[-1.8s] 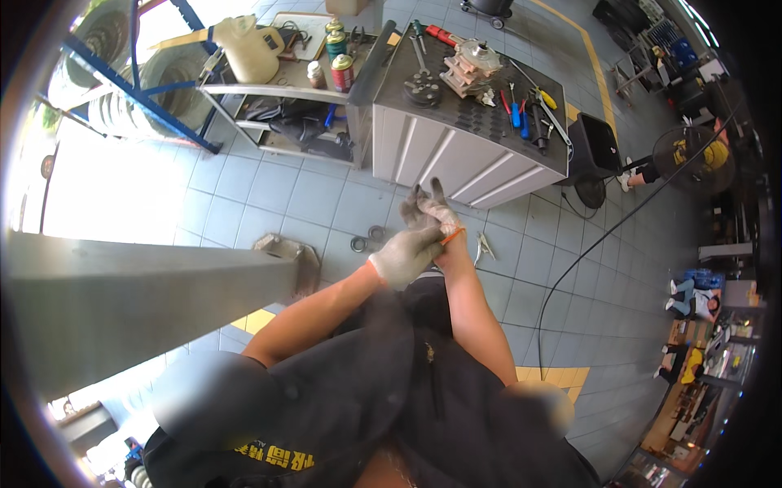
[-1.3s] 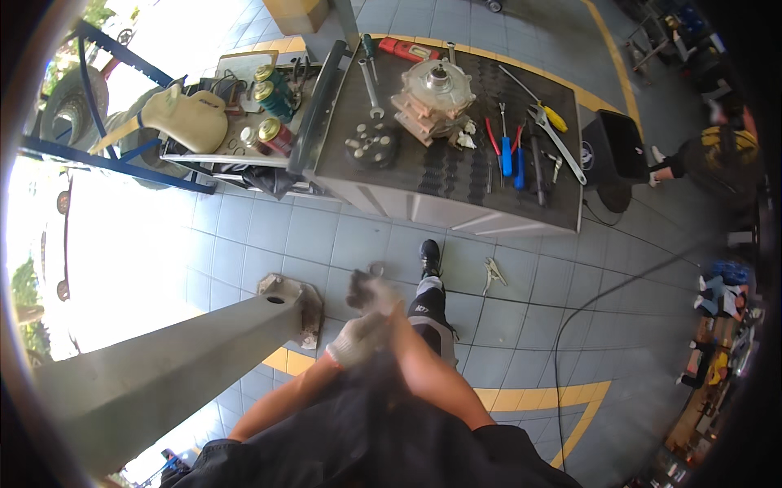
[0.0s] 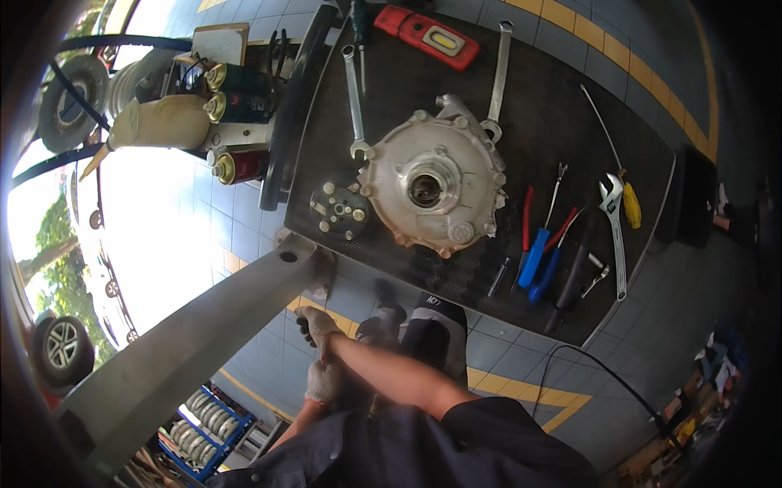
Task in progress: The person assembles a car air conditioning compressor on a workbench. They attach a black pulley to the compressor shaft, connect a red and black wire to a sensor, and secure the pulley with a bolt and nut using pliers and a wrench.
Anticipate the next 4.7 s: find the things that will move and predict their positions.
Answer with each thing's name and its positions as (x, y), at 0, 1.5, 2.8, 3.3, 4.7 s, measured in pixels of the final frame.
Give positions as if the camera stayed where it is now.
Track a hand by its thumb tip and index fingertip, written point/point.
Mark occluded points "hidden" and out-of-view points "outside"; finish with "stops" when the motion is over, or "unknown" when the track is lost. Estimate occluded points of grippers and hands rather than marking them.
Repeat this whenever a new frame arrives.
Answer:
glossy black clutch coil with red wire and connector: (371, 249) (371, 249) (371, 249) (379, 245) (293, 291)
dark brown clutch coil with wire: (393, 238) (393, 238) (393, 238) (395, 236) (487, 309)
left hand: (335, 356)/(338, 366) (349, 343)/(331, 328) (368, 269)/(361, 250) (378, 253)/(380, 232) (314, 313)/(308, 263)
right hand: (294, 307)/(299, 321) (313, 315)/(316, 325) (396, 249)/(402, 223) (398, 247)/(399, 223) (465, 332)/(501, 277)

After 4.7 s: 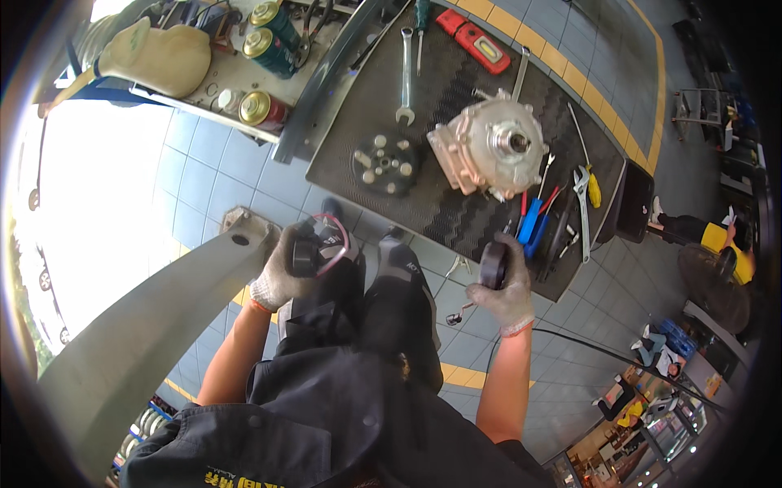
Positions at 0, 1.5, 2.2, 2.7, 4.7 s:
glossy black clutch coil with red wire and connector: (305, 253) (279, 204) hidden hidden (526, 148)
dark brown clutch coil with wire: (494, 265) hidden (456, 262) (449, 261) (568, 155)
left hand: (321, 279)/(313, 227) (270, 246)/(284, 207) (296, 167)/(322, 173) (293, 200)/(298, 172) (523, 185)/(530, 99)
right hand: (472, 289)/(497, 241) (446, 285)/(460, 230) (441, 283)/(455, 223) (432, 287)/(455, 223) (564, 187)/(557, 174)

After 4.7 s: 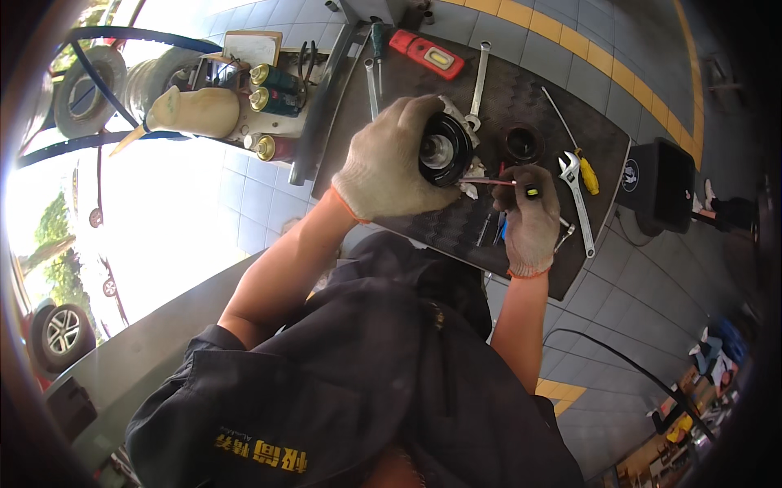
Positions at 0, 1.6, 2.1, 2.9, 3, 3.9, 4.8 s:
left hand: (451, 183)/(438, 103) (450, 174)/(415, 107) (450, 175)/(417, 105) (457, 187)/(412, 108) (457, 188)/(413, 108) (456, 186)/(427, 104) (446, 178)/(421, 107)
right hand: (517, 176)/(515, 165) (515, 126)/(512, 134) (513, 134)/(506, 137) (519, 134)/(513, 135) (514, 136)/(510, 133) (482, 140)/(491, 121) (493, 146)/(479, 148)

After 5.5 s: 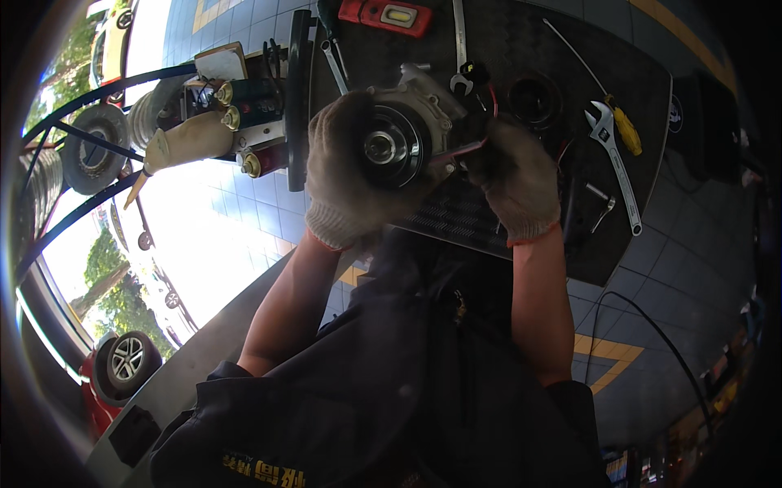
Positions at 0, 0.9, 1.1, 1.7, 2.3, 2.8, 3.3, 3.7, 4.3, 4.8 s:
glossy black clutch coil with red wire and connector: (389, 145) (381, 146) (383, 149) (405, 146) (427, 140) (414, 144) (401, 148) (403, 146) (373, 152) (224, 169)
left hand: (431, 172)/(368, 98) (427, 173)/(361, 97) (431, 175)/(367, 94) (434, 201)/(365, 94) (442, 206)/(383, 86) (433, 203)/(380, 93) (437, 190)/(367, 97) (433, 185)/(372, 95) (403, 198)/(345, 99) (189, 185)/(272, 95)
right hand: (497, 123)/(471, 122) (468, 131)/(458, 117) (475, 132)/(465, 118) (482, 128)/(491, 84) (450, 121)/(458, 95) (441, 130)/(452, 102) (419, 109)/(407, 89) (425, 100)/(415, 80) (467, 106)/(454, 70) (157, 125)/(146, 42)

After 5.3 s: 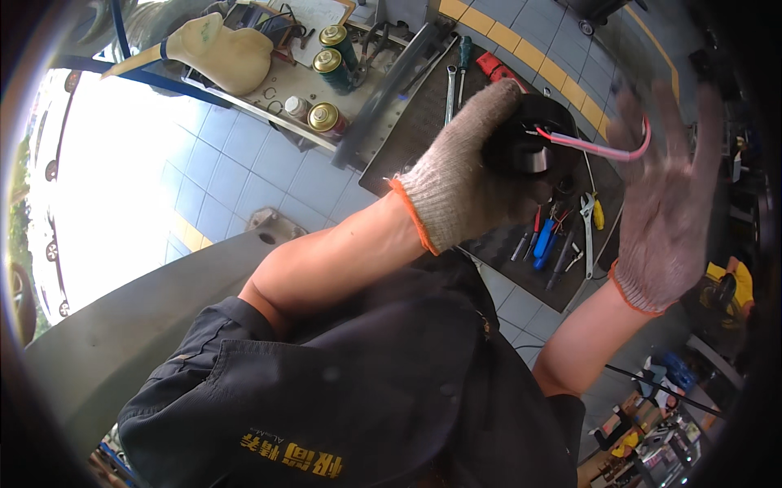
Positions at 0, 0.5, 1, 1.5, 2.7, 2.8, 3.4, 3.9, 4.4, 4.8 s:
glossy black clutch coil with red wire and connector: (533, 140) (551, 186) (562, 224) (562, 233) (571, 235) (570, 239) (541, 295) (539, 289) (541, 225) (534, 180)
left hand: (491, 78)/(538, 114) (553, 133)/(561, 156) (572, 173)/(572, 204) (571, 181)/(572, 215) (576, 178)/(579, 227) (574, 187)/(575, 240) (549, 267)/(536, 294) (527, 302)/(537, 292) (540, 254)/(557, 182) (538, 206)/(556, 139)
right hand: (676, 200)/(689, 91) (572, 222)/(602, 170) (603, 203)/(604, 186) (597, 208)/(597, 182) (608, 211)/(601, 190) (606, 214)/(600, 196) (556, 307)/(556, 279) (559, 296)/(562, 272) (556, 247)/(569, 225) (564, 189)/(560, 180)

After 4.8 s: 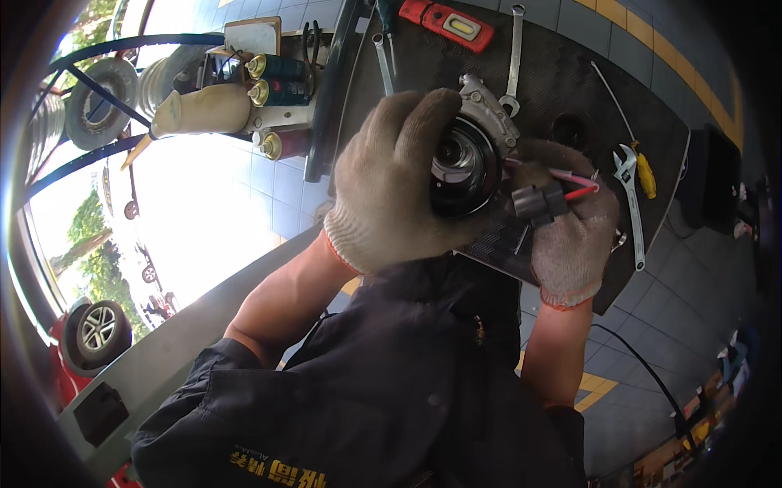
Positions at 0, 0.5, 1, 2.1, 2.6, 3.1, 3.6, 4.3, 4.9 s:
glossy black clutch coil with red wire and connector: (455, 167) (485, 163) (486, 168) (487, 164) (481, 154) (468, 157) (475, 161) (480, 156) (469, 160)
left hand: (482, 201)/(456, 94) (490, 190)/(468, 87) (484, 190)/(459, 87) (481, 185)/(469, 91) (493, 182)/(467, 83) (472, 218)/(457, 93) (477, 210)/(467, 102) (482, 205)/(477, 98) (486, 173)/(468, 88)
right hand: (525, 165)/(521, 150) (545, 169)/(540, 161) (548, 165)/(550, 156) (570, 168)/(553, 155) (523, 155)/(537, 143) (488, 163)/(527, 135) (500, 154)/(515, 121) (512, 130)/(516, 115) (536, 135)/(527, 119)

